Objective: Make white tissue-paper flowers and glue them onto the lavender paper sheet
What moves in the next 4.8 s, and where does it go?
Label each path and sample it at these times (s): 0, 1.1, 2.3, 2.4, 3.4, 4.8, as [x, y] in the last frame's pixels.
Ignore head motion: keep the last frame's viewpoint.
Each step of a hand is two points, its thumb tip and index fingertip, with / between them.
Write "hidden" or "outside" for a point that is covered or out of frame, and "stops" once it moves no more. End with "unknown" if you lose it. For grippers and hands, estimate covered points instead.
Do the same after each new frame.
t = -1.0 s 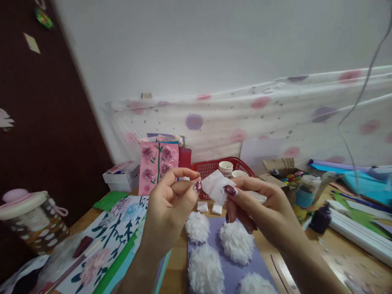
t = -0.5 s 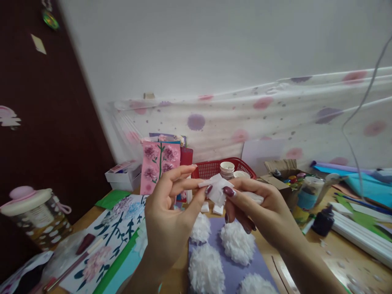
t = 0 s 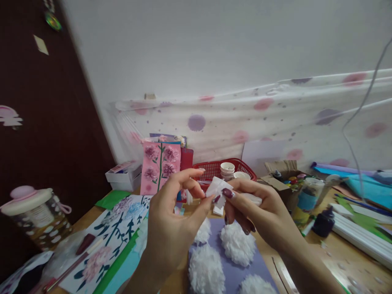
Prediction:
stack of white tissue squares: [219, 191] [225, 192] [222, 197] [220, 196] [225, 212] [223, 201]
left hand: [205, 194]/[201, 173] [207, 195]/[225, 192] [201, 195]/[208, 192] [197, 191]/[200, 184] [206, 188]/[205, 191] [205, 192]/[209, 191]
right hand: [223, 189]/[223, 206] [228, 188]/[230, 206] [219, 196]/[222, 208] [219, 196]/[224, 211] [226, 207]/[234, 222] [228, 197]/[227, 214]

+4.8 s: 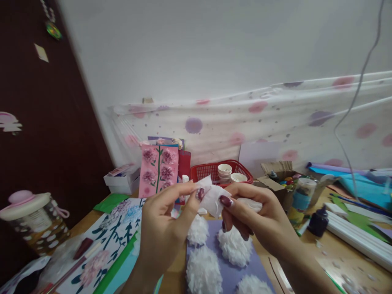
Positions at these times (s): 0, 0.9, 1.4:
left hand: [199, 193]/[203, 192] [211, 201]/[218, 192] [190, 191]/[201, 197]
right hand: [219, 197]/[220, 214] [216, 201]/[210, 211] [217, 198]/[216, 220]

